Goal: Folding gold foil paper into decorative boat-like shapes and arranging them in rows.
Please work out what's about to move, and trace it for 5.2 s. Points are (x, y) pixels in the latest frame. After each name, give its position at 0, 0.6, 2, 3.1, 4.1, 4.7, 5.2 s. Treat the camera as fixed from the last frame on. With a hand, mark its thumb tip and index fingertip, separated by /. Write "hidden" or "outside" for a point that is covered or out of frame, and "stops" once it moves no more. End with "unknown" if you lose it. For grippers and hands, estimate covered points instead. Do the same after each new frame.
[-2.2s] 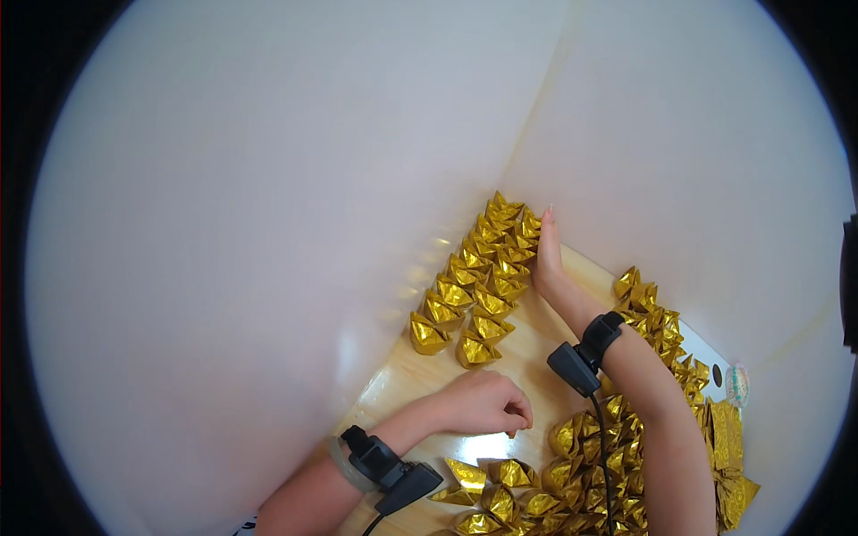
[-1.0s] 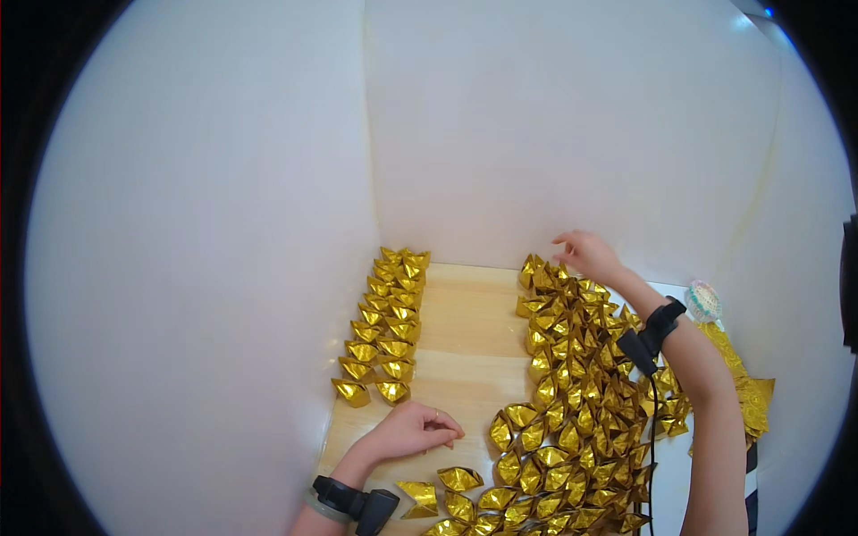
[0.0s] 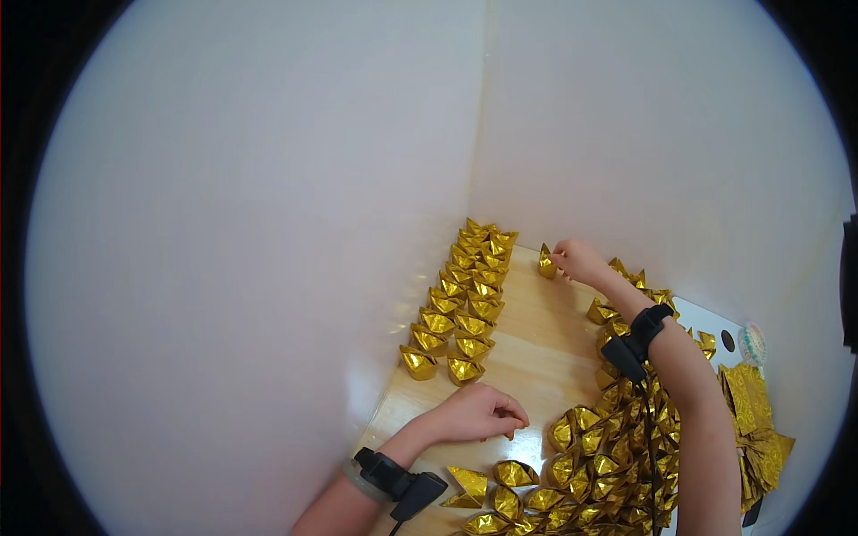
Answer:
gold foil paper boat: (547, 263) (529, 254) (525, 244) stops
gold foil paper boat: hidden hidden (627, 291) (524, 255) stops
gold foil paper boat: hidden hidden (605, 274) hidden (607, 276) (599, 278) (536, 268)
right hand: (552, 261)/(555, 263) (548, 251)/(545, 253) (623, 302)/(617, 295) (544, 250)/(541, 248) (620, 262)/(611, 264) (618, 272)/(609, 272) (556, 262)/(553, 260)

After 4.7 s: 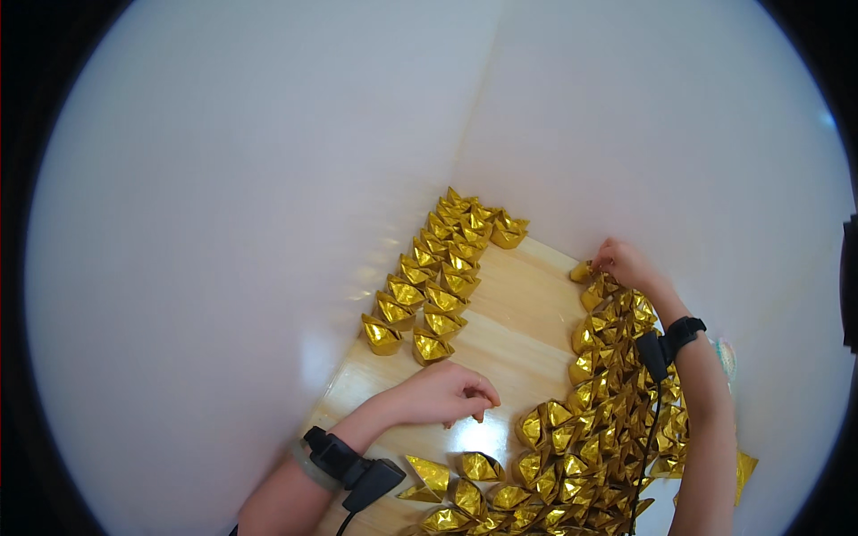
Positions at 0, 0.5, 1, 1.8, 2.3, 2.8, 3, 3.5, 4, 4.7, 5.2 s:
gold foil paper boat: (583, 271) (522, 250) (503, 249) stops
gold foil paper boat: hidden hidden hidden (591, 296) (513, 275) (502, 271) (502, 271) (498, 263) stops
gold foil paper boat: hidden hidden hidden hidden hidden hidden hidden hidden (602, 283) (598, 272) (498, 286)
right hand: (603, 268)/(595, 266) (543, 247)/(540, 245) (524, 250)/(520, 247) (603, 290)/(596, 285) (533, 273)/(529, 264) (523, 269)/(522, 258) (524, 272)/(522, 261) (519, 269)/(515, 262) (571, 245)/(566, 238) (616, 279)/(612, 275) (518, 289)/(518, 282)

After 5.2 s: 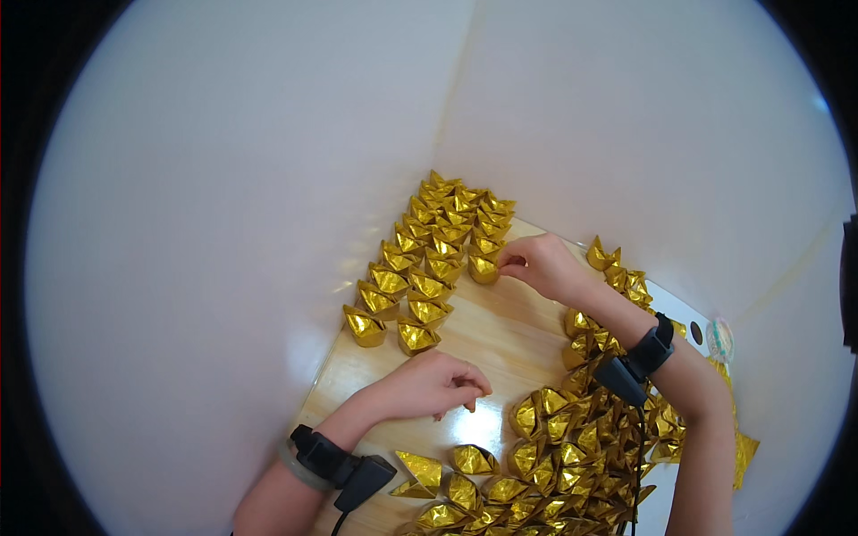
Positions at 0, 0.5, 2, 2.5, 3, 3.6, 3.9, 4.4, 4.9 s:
gold foil paper boat: hidden hidden (505, 290) (474, 290) stops
gold foil paper boat: hidden hidden hidden (612, 262) (615, 264) (597, 241) (485, 317) (474, 306) (474, 306)
right hand: (505, 271)/(506, 264) (504, 267)/(500, 261) (530, 287)/(524, 282) (504, 289)/(501, 281) (630, 266)/(627, 264) (617, 255)/(613, 249) (517, 315)/(510, 312) (519, 288)/(512, 278) (608, 267)/(607, 261)

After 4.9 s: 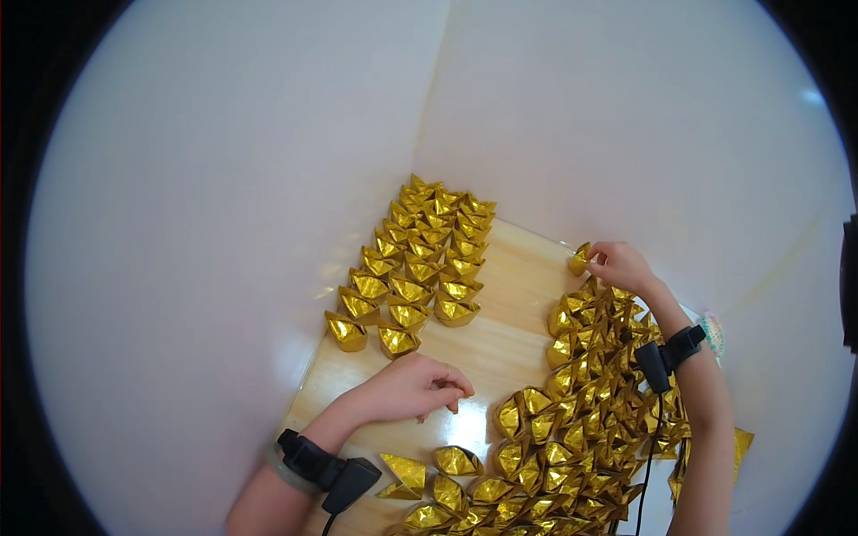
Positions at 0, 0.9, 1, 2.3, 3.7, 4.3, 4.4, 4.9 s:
gold foil paper boat: (581, 260) (442, 336) (444, 336) (450, 331) stops
gold foil paper boat: (507, 417) (507, 417) (507, 417) (502, 369) (473, 374) (449, 357) (450, 359) (441, 350)
left hand: (458, 398)/(467, 395) (466, 418)/(468, 421) (467, 418)/(469, 420) (465, 430)/(465, 428) (459, 450)/(458, 451) (463, 450)/(463, 453) (464, 450)/(466, 452) (470, 446)/(476, 441)
right hand: (592, 265)/(592, 259) (487, 337)/(481, 328) (492, 333)/(486, 324) (516, 351)/(503, 351) (495, 357)/(493, 352) (472, 359)/(467, 356) (473, 361)/(469, 358) (470, 371)/(468, 360)

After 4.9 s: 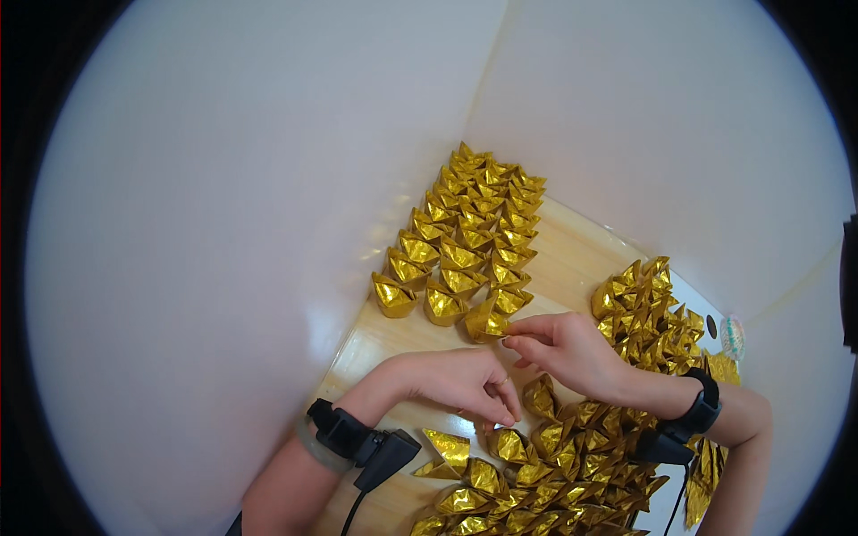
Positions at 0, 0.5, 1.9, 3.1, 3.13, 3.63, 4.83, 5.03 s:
gold foil paper boat: (485, 323) (478, 320) (470, 314) hidden hidden (492, 326) stops
gold foil paper boat: (445, 307) (445, 307) (445, 307) (426, 311) (428, 312) (439, 314) (457, 311) (457, 311)
gold foil paper boat: hidden hidden hidden hidden hidden hidden (639, 279) (614, 244)
left hand: (510, 424)/(514, 420) (505, 415)/(513, 409) (512, 419)/(520, 413) (520, 419)/(525, 421) (523, 418)/(528, 420) (522, 418)/(533, 413) (496, 416)/(503, 414) (492, 410)/(499, 411)
right hand: (516, 346)/(512, 335) (549, 328)/(541, 316) (493, 335)/(492, 320) (461, 328)/(462, 316) (463, 325)/(464, 313) (489, 318)/(484, 308) (641, 271)/(634, 265) (625, 241)/(624, 242)

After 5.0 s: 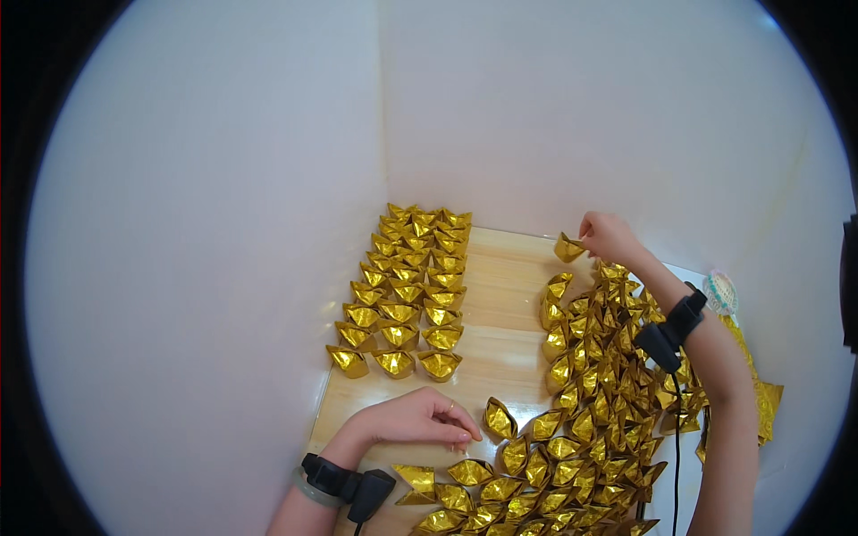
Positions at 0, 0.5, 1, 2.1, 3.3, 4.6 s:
gold foil paper boat: (568, 248) (501, 226) stops
gold foil paper boat: hidden hidden hidden (567, 308) (563, 308) (557, 338)
left hand: (465, 439)/(477, 438) (476, 435)/(490, 435) (477, 438)/(495, 426) (478, 438)/(497, 423) (474, 436)/(496, 421) (449, 417)/(466, 406)
right hand: (582, 241)/(582, 241) (516, 226)/(518, 229) (512, 218)/(506, 216) (520, 237)/(514, 230) (571, 295)/(559, 296) (709, 378)/(712, 333)

